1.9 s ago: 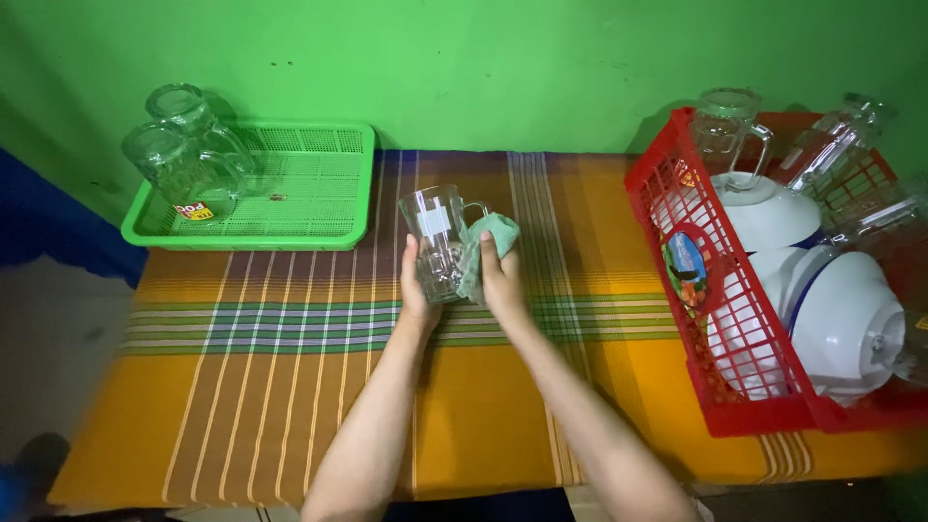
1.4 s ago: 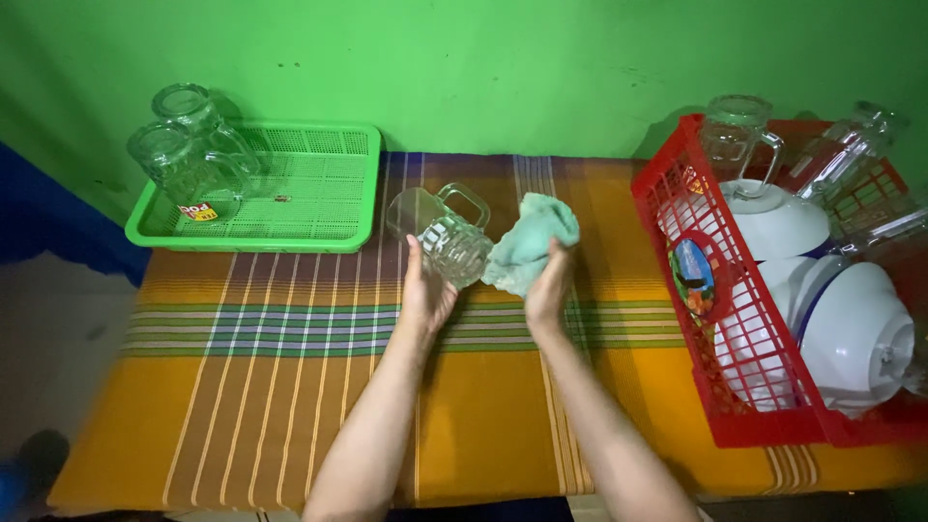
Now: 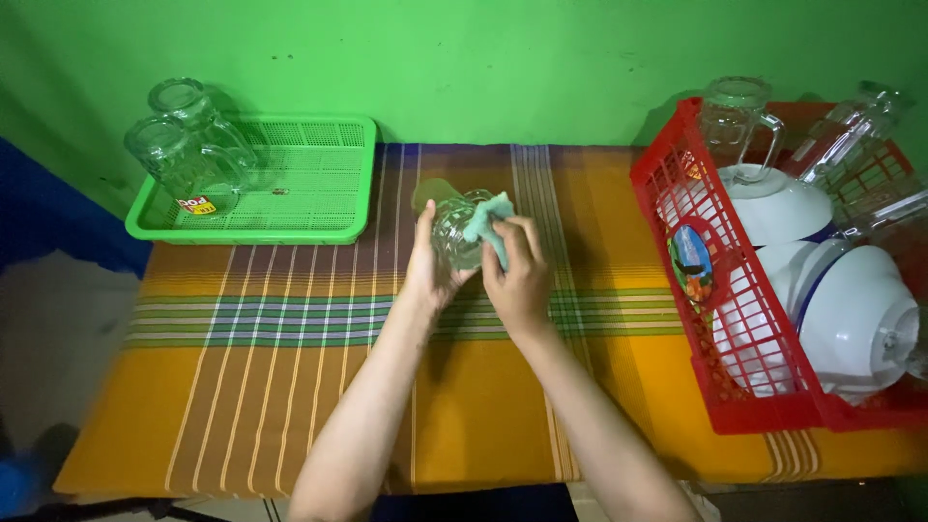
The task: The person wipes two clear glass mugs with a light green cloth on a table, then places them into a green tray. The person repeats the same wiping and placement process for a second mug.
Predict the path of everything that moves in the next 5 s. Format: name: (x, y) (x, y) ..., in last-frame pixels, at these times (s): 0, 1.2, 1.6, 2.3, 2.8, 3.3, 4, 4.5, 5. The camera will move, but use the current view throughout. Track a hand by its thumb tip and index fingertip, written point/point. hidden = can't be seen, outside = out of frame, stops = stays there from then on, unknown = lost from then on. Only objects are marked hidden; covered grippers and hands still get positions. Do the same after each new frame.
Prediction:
clear glass mug with white sticker: (452, 225) (447, 216) (449, 210) (439, 215) (442, 228) (460, 228) (444, 233) (369, 191) (278, 152)
light green cloth: (490, 222) (471, 224) (443, 247) (468, 260) (534, 219) (511, 267) (516, 271) stops
left hand: (432, 196)/(468, 215) (432, 191)/(463, 209) (430, 194)/(463, 207) (412, 185)/(450, 203) (464, 233)/(432, 209) (495, 252)/(431, 193) (402, 187)/(413, 186) (297, 160)/(342, 152) (208, 164)/(232, 163)
right hand: (491, 237)/(494, 231) (472, 235)/(471, 229) (448, 266)/(444, 251) (473, 270)/(472, 263) (536, 237)/(539, 218) (506, 283)/(506, 256) (477, 272)/(478, 261) (388, 225)/(389, 212) (293, 171)/(289, 187)

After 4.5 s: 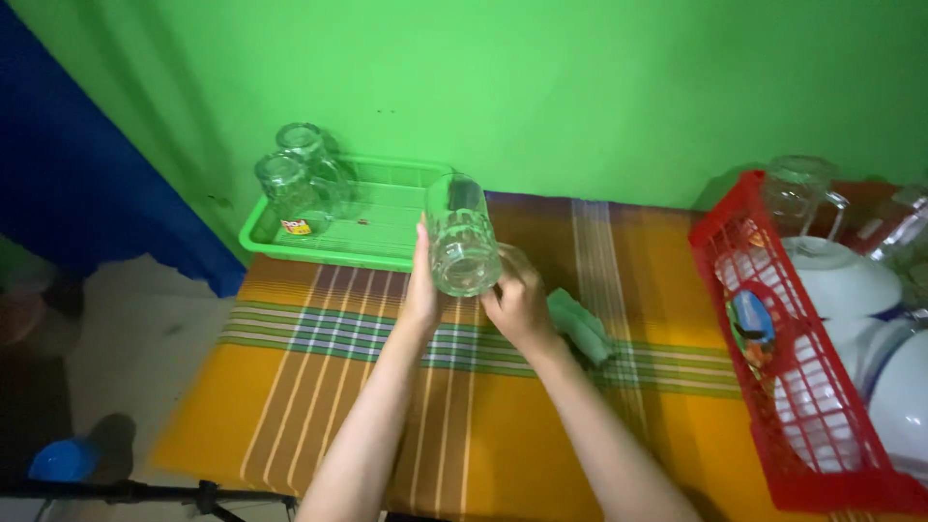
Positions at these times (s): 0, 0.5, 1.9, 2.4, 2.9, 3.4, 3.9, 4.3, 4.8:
clear glass mug with white sticker: (461, 236) (387, 195) (355, 171) (341, 171) (337, 172) stops
clear glass mug with red and yellow logo: (291, 193) (291, 193) (291, 193) (291, 193) (277, 193) (273, 198) (269, 191) (267, 191) (280, 204)
left hand: (414, 206)/(440, 201) (333, 200)/(344, 200) (316, 156)/(294, 138) (307, 157)/(294, 133) (296, 184)/(241, 145) (289, 203)/(264, 163) (286, 184)/(250, 168) (274, 187)/(256, 162) (301, 161)/(266, 130)
right hand: (472, 267)/(474, 256) (397, 212)/(389, 225) (360, 177)/(361, 199) (338, 189)/(332, 203) (339, 190)/(353, 201) (310, 217)/(309, 204) (301, 223)/(303, 216) (289, 233)/(281, 232) (323, 188)/(339, 180)

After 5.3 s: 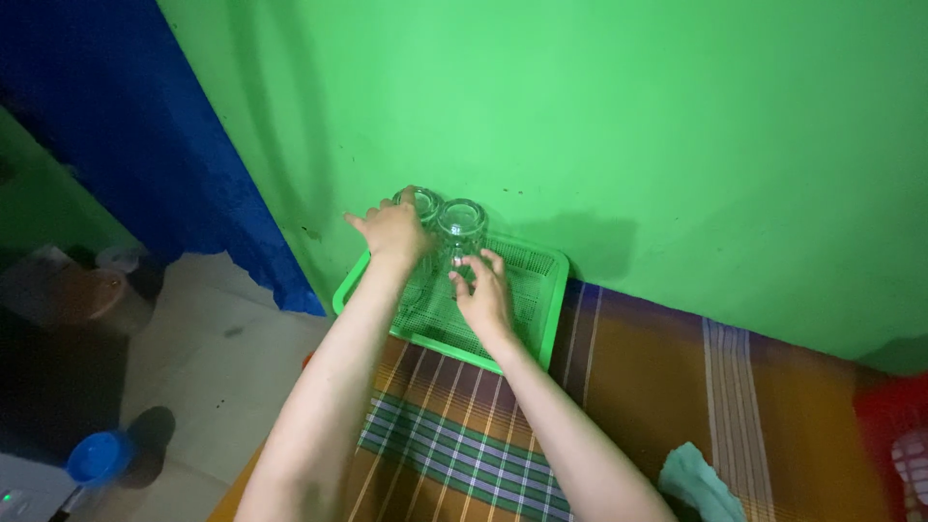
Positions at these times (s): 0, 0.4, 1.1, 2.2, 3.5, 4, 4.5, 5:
clear glass mug with white sticker: (461, 238) (464, 239) (479, 245) stops
left hand: (424, 230)/(409, 192) (422, 237)/(411, 193) (449, 227)/(448, 191) (857, 496)/(882, 475) outside outside outside outside
right hand: (453, 278)/(460, 267) (472, 284)/(471, 268) (492, 285)/(500, 265) outside outside outside outside outside

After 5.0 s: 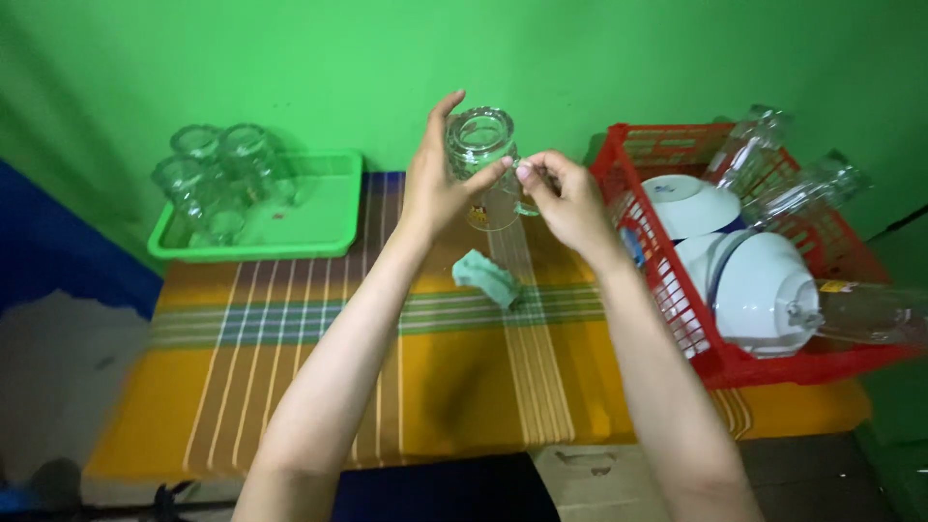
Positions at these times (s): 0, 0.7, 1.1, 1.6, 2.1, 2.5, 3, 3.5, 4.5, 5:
light green cloth: (486, 277) (486, 277) (486, 277) (486, 277) (486, 277) (486, 277) (465, 274) (511, 279) (442, 235) (427, 238)
clear glass mug with red and yellow logo: (484, 167) (410, 259) (415, 269) (428, 235) (423, 246) (403, 247) (413, 243) (423, 247) (422, 265) (417, 264)
left hand: (509, 165)/(462, 96) (427, 238)/(395, 195) (403, 230)/(398, 237) (391, 235)/(411, 242) (370, 225)/(424, 228) (348, 240)/(394, 219) (360, 240)/(409, 221) (368, 238)/(414, 221) (381, 235)/(418, 224) (368, 220)/(414, 227)
right hand: (520, 172)/(518, 177) (453, 239)/(446, 253) (471, 215)/(434, 243) (430, 242)/(478, 202) (428, 226)/(451, 193) (457, 243)/(457, 233) (462, 286)/(460, 259) (521, 255)/(516, 248) (427, 207)/(439, 195) (409, 260)/(429, 211)

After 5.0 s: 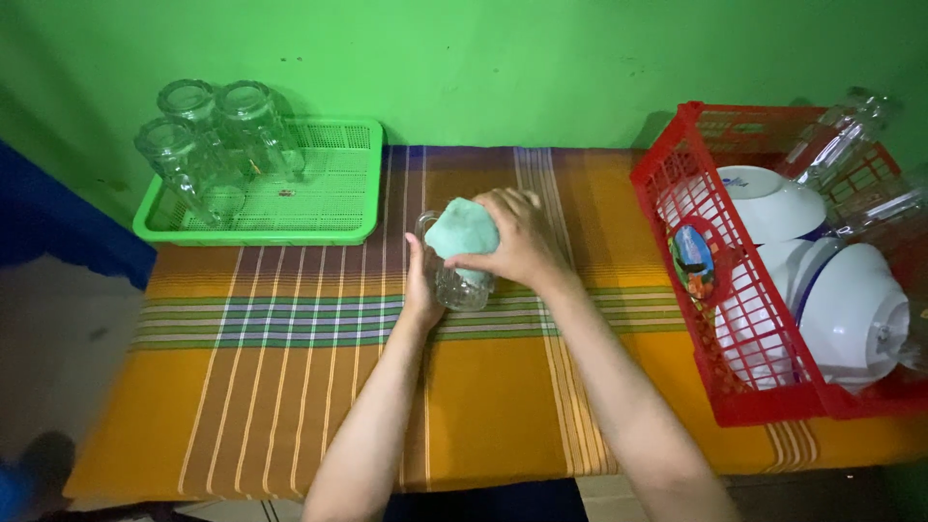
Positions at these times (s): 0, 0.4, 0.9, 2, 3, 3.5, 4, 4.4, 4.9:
light green cloth: (464, 235) (503, 218) (501, 238) (475, 248) (492, 236) (468, 265) (526, 221) (509, 235) (496, 246)
clear glass mug with red and yellow logo: (460, 271) (463, 243) (457, 254) (439, 259) (449, 254) (437, 256) (475, 248) (452, 252) (446, 250)
left hand: (402, 215)/(447, 221) (441, 236)/(433, 219) (437, 254)/(427, 242) (405, 249)/(409, 241) (415, 261)/(414, 246) (391, 245)/(413, 237) (494, 279)/(450, 223) (468, 268)/(431, 242) (431, 248)/(442, 245)
right hand: (446, 262)/(471, 205) (497, 205)/(505, 223) (479, 233)/(496, 244) (452, 262)/(488, 234) (488, 219)/(485, 238) (448, 273)/(489, 254) (526, 200)/(524, 220) (497, 224)/(505, 235) (470, 249)/(495, 234)

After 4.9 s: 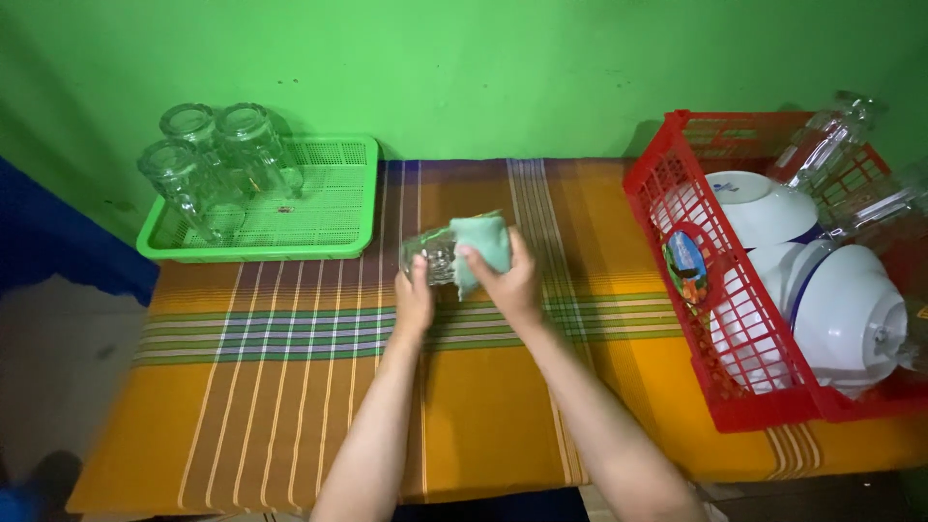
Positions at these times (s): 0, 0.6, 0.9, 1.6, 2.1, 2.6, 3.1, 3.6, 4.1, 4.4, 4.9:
light green cloth: (480, 246) (481, 244) (454, 262) (494, 233) (503, 252) (499, 238) (514, 241) (510, 237) (508, 212) (472, 283) (474, 294)
clear glass mug with red and yellow logo: (439, 255) (438, 260) (430, 260) (452, 265) (456, 255) (454, 254) (467, 257) (466, 261) (477, 274) (463, 242) (455, 248)
left hand: (424, 254)/(436, 251) (443, 267)/(411, 249) (408, 248)/(412, 241) (464, 281)/(425, 254) (391, 242)/(431, 227) (427, 255)/(423, 243) (450, 244)/(441, 224) (453, 262)/(445, 250) (457, 237)/(463, 236) (414, 244)/(432, 229) (410, 244)/(422, 226)
right hand: (460, 252)/(484, 238) (464, 243)/(474, 241) (444, 291)/(469, 247) (474, 219)/(493, 233) (492, 252)/(501, 243) (484, 231)/(500, 244) (504, 237)/(508, 244) (495, 229)/(502, 245) (524, 207)/(523, 194) (494, 247)/(492, 237) (484, 277)/(490, 274)

